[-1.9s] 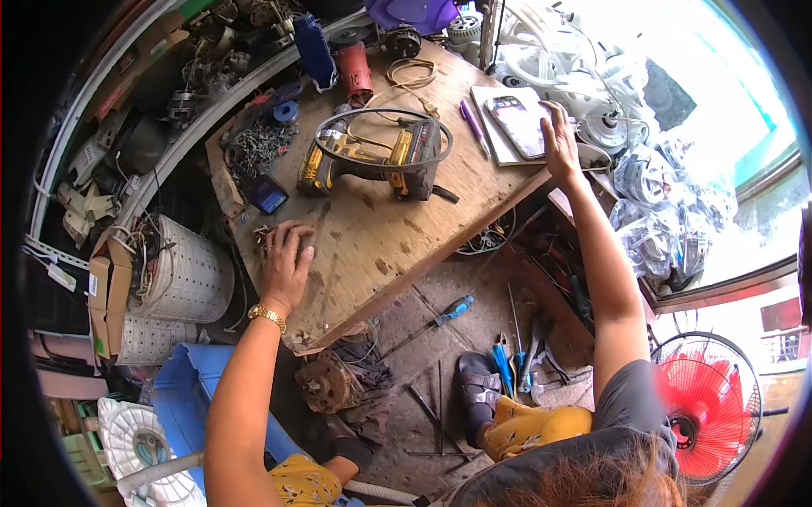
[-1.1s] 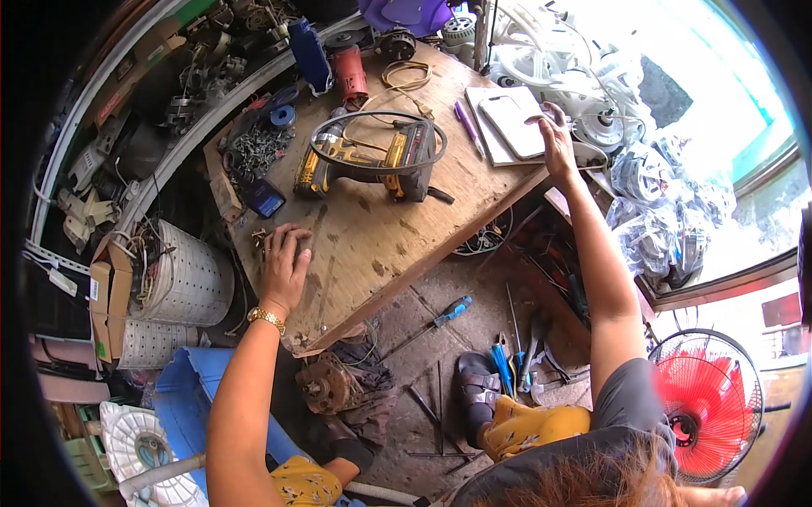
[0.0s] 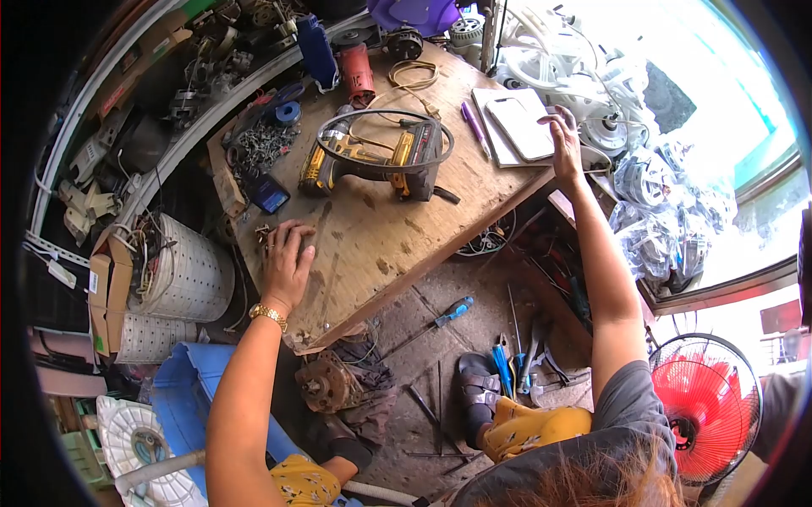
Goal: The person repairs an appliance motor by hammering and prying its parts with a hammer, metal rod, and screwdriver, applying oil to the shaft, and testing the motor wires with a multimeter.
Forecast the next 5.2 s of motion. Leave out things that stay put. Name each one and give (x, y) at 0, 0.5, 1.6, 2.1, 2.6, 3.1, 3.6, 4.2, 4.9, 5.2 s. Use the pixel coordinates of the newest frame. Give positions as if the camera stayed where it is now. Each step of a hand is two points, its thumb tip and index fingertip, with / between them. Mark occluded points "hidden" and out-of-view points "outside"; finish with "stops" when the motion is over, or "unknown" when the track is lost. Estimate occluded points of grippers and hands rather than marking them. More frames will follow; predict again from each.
blue-handled screwdriver: (434, 324) (434, 324) (434, 324) (434, 324) (434, 333) (397, 366) (391, 393) (378, 436) (380, 415) (376, 426)
left hand: (311, 247)/(307, 232) (310, 248)/(307, 233) (284, 389)/(271, 375) (323, 399)/(303, 378) (328, 405)/(313, 382) (328, 400)/(311, 378) (332, 397)/(312, 378) (330, 405)/(314, 385) (242, 448)/(233, 428) (217, 493)/(208, 466)
right hand: (553, 123)/(542, 121) (557, 121)/(547, 116) (416, 440)/(404, 428) (387, 371)/(379, 350) (445, 330)/(436, 317) (410, 373)/(404, 360) (398, 407)/(398, 391) (369, 451)/(378, 450) (381, 435)/(391, 427) (376, 445)/(389, 439)

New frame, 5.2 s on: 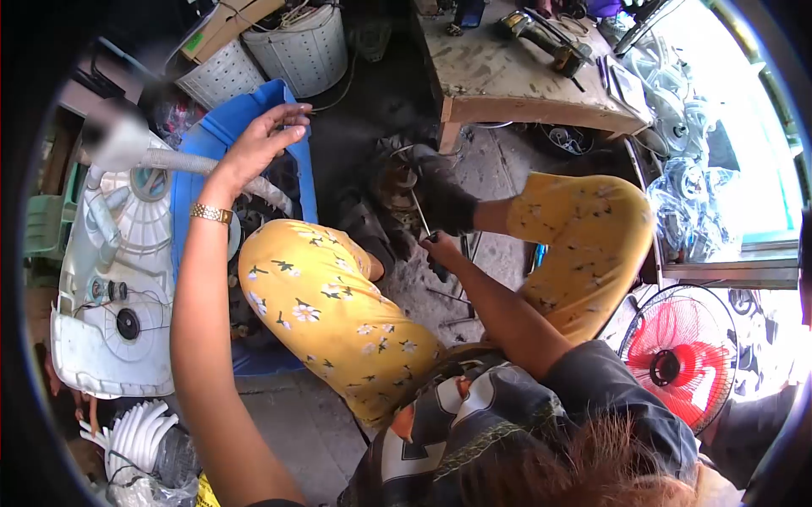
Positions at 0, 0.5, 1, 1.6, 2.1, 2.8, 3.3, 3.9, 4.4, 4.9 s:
blue-handled screwdriver: (425, 226) (439, 213) (479, 268) (480, 264) (467, 261) (466, 293) stops
thin metal rod: (476, 247) (476, 252) (477, 257) (438, 236) (396, 214) (401, 204) (409, 210) (407, 219) stops
flat dark metal bar: (464, 247) (464, 247) (464, 247) (463, 248) (449, 236) (420, 197) (426, 209) stops
left hand: (303, 129)/(310, 110) (446, 286)/(438, 279) (446, 288)/(445, 283) (423, 277)/(424, 291) (399, 240)/(404, 249) (402, 212)/(413, 217) (416, 226)/(415, 231) (414, 233)/(409, 236) (417, 236)/(417, 242) (412, 240)/(416, 246)
right hand: (419, 241)/(429, 245) (443, 232)/(452, 218) (485, 282)/(498, 282) (465, 282)/(469, 286) (453, 280)/(452, 274) (417, 222)/(420, 209) (433, 229)/(432, 209) (439, 232)/(437, 224) (435, 228)/(435, 227) (430, 233)/(430, 233)

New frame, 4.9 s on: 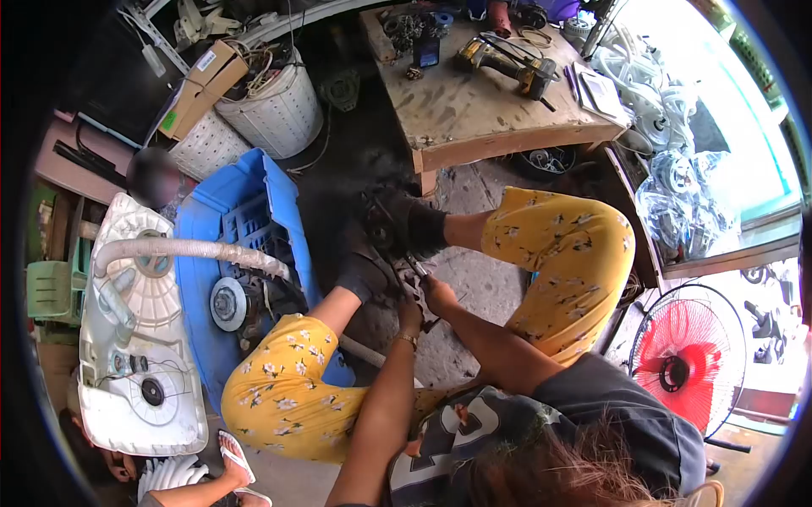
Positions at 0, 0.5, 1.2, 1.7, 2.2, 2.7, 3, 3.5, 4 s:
thin metal rod: (395, 273) (398, 259) (387, 252) (401, 262) (397, 253) (400, 260) (390, 251) (404, 265) (400, 263)
flat dark metal bar: (414, 266) (419, 268) (408, 250) (419, 267) (413, 262) (417, 271) (405, 252) (422, 268) (414, 262)
left hand: (408, 291)/(414, 295) (412, 282)/(423, 288) (401, 283)/(416, 296) (413, 284)/(421, 287) (410, 274)/(420, 284) (415, 283)/(421, 282) (393, 268)/(406, 279) (418, 285)/(421, 286) (412, 279)/(420, 284)
right hand: (422, 284)/(424, 283) (424, 282)/(426, 289) (414, 281)/(418, 293) (422, 281)/(424, 287) (415, 279)/(417, 286) (423, 287)/(426, 288) (403, 270)/(411, 275) (430, 286)/(435, 287) (420, 287)/(422, 281)

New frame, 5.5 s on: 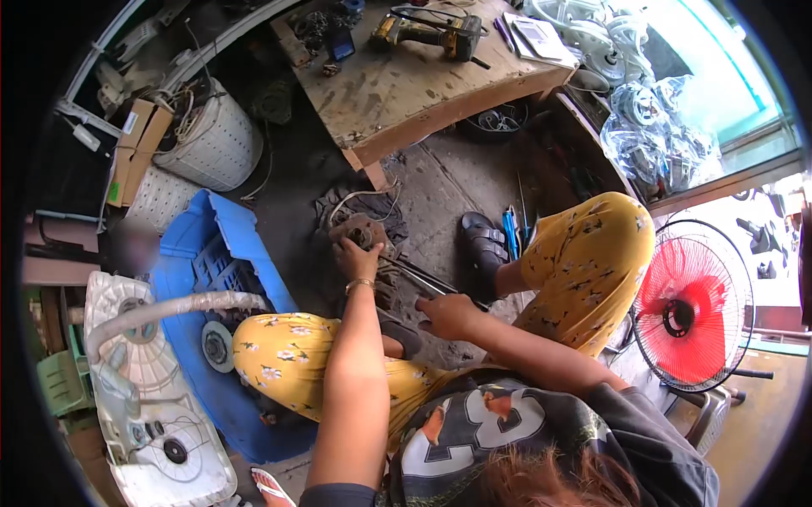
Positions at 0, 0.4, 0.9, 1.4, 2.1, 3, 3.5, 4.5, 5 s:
rusty appliance motor: (360, 238) (364, 239) (321, 213) (421, 252) (432, 267) (388, 280) (374, 281) (388, 235) (386, 239)
thin metal rod: (416, 281) (416, 281) (384, 255) hidden hidden (461, 309) hidden hidden hidden
flat dark metal bar: (428, 275) (428, 275) (404, 262) hidden hidden (467, 302) hidden hidden hidden
left hand: (379, 245)/(341, 235) (376, 241)/(347, 235) (340, 222)/(313, 207) (438, 282)/(423, 243) (445, 295)/(436, 256) (398, 271)/(385, 264) (371, 273)/(354, 261) (394, 247)/(377, 224) (388, 241)/(375, 230)
right hand: (423, 323)/(425, 308) (424, 328)/(422, 316) (405, 270)/(413, 255) (438, 235)/(400, 245) (450, 247)/(409, 258) (506, 308)/(494, 285) (557, 268)/(556, 265) (554, 228)/(554, 227) (579, 190)/(586, 189)

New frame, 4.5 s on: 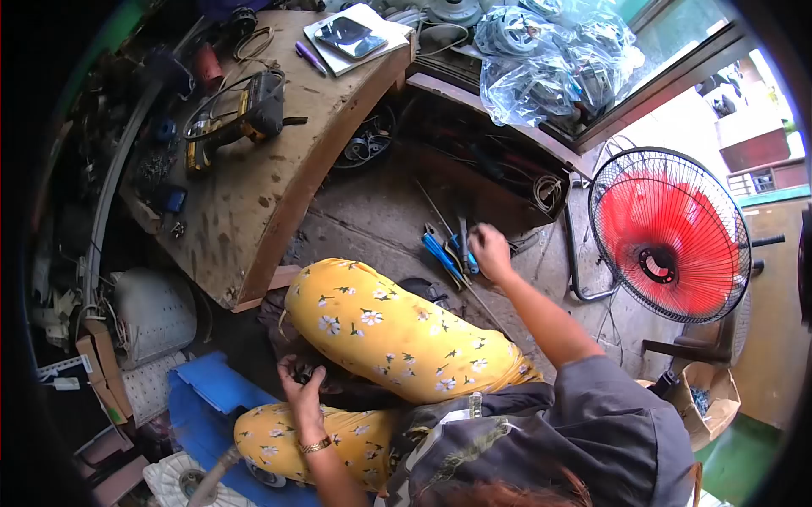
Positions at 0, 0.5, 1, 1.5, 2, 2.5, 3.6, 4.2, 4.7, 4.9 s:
rusty appliance motor: (308, 368) (313, 363) (306, 359) (303, 357) (306, 379) (333, 395) (309, 383) (312, 390) (315, 396) (318, 400)
large blue-handled screwdriver: hidden hidden (482, 156) (366, 279) (255, 434) (254, 461) (306, 355) (323, 360) (311, 378) (309, 380)
claw hammer: (520, 242) (520, 242) (520, 242) hidden hidden hidden (500, 280) (237, 434) (281, 484) (281, 460)
left hand: (322, 369)/(298, 356) (317, 360)/(302, 351) (280, 367)/(285, 348) (304, 358)/(290, 345) (317, 372)/(303, 366) (321, 385)/(317, 372) (325, 380)/(319, 369) (329, 383)/(318, 371) (328, 384)/(311, 372) (328, 391)/(310, 372)
right hand: (473, 236)/(475, 234) (486, 169)/(494, 162) (513, 175)/(504, 167) (421, 295)/(430, 229) (253, 432)/(240, 412) (264, 486)/(227, 437) (501, 295)/(507, 292) outside/(279, 501) outside outside

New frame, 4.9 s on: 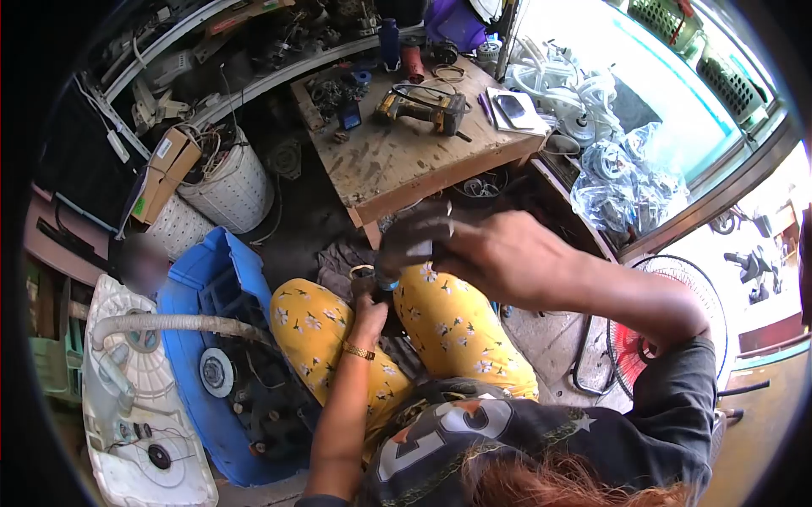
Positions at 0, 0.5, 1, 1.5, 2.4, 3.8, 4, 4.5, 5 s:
large blue-handled screwdriver: (384, 279) (399, 264) (398, 253) (389, 246) (397, 241) (407, 273) (408, 278) (286, 210) hidden
claw hammer: (421, 236) (456, 173) (431, 190) (462, 179) (429, 208) (426, 210) (503, 140) (615, 92) (511, 196)
left hand: (393, 296)/(389, 275) (390, 298)/(395, 286) (386, 296)/(391, 284) (390, 295)/(395, 282) (389, 290)/(394, 283) (389, 293)/(389, 281) (388, 296)/(390, 283) (392, 292)/(395, 283) (391, 305)/(387, 296)
right hand: (443, 267)/(449, 244) (471, 203)/(471, 185) (453, 215)/(450, 201) (471, 204)/(473, 198) (438, 225)/(440, 214) (422, 255)/(433, 219) (511, 180)/(504, 155) (601, 160)/(595, 125) (505, 211)/(509, 207)

